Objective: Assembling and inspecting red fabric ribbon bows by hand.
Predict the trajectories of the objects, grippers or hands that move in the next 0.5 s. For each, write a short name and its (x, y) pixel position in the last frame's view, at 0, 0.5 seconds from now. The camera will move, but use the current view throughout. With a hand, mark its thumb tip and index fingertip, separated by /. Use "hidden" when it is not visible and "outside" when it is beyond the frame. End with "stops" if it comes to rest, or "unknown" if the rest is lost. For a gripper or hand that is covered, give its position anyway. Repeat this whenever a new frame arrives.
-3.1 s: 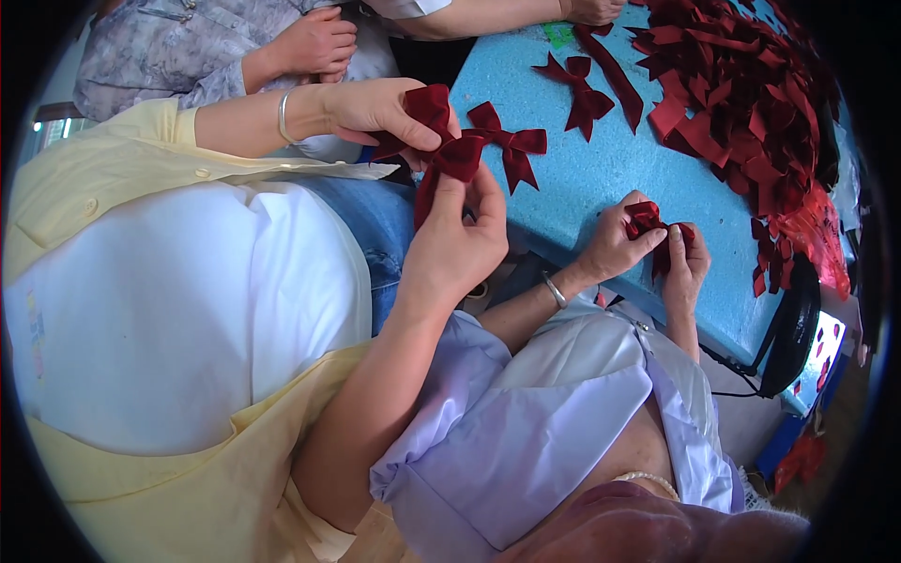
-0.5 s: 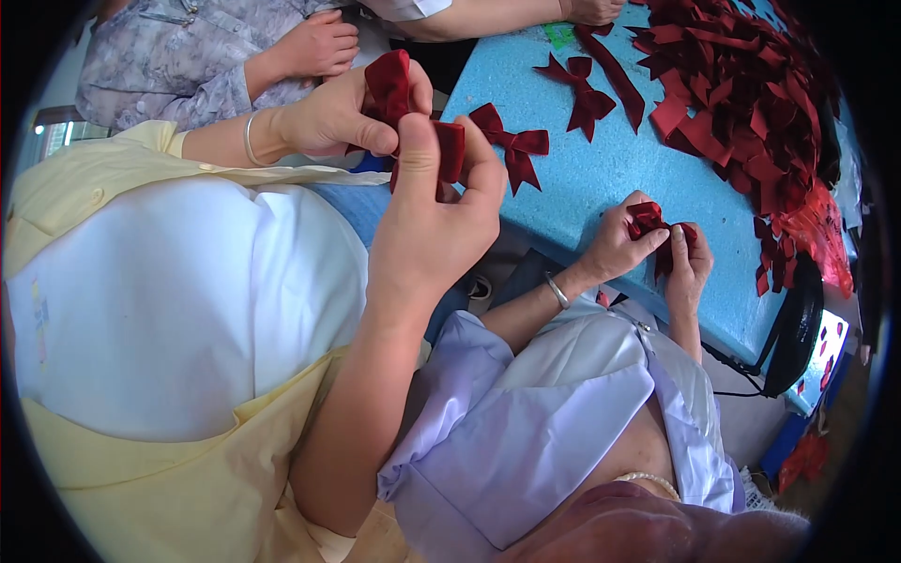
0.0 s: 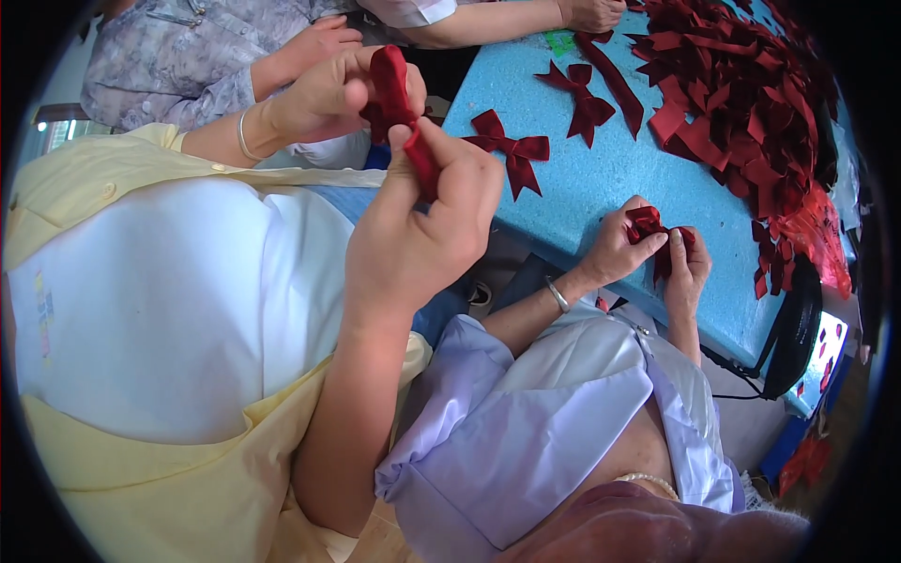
left hand: (670, 233)/(663, 220) (670, 258)/(665, 246)

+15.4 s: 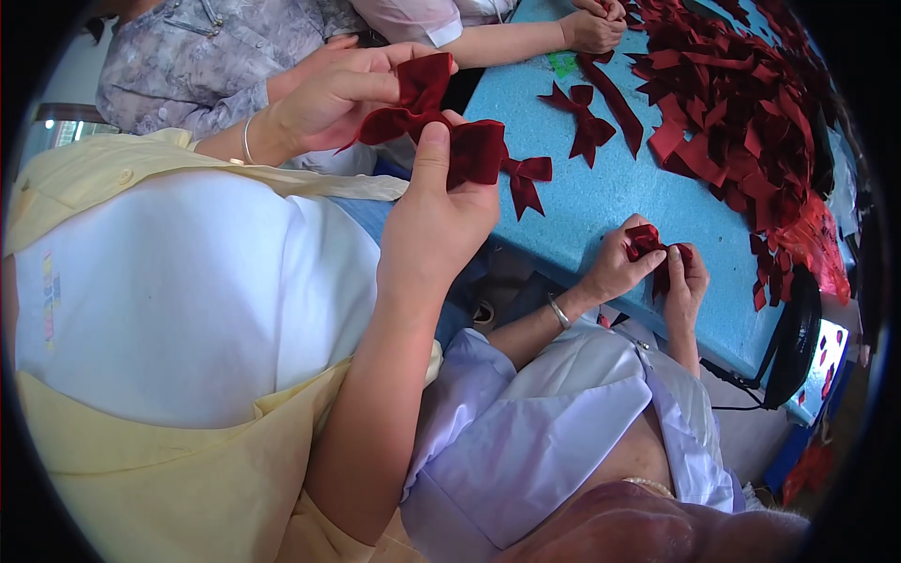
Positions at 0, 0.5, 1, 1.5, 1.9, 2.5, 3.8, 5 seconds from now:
dark red velvet ribbon bow: (663, 251) (663, 252) (663, 252) (663, 251) (662, 251) (662, 252) (657, 216) (658, 224)
right hand: (675, 249)/(668, 255) (674, 250)/(666, 257) (675, 251)/(666, 258) (672, 251)/(666, 259) (674, 251)/(668, 256) (678, 251)/(672, 252) (689, 227)/(673, 217) (683, 225)/(679, 217)

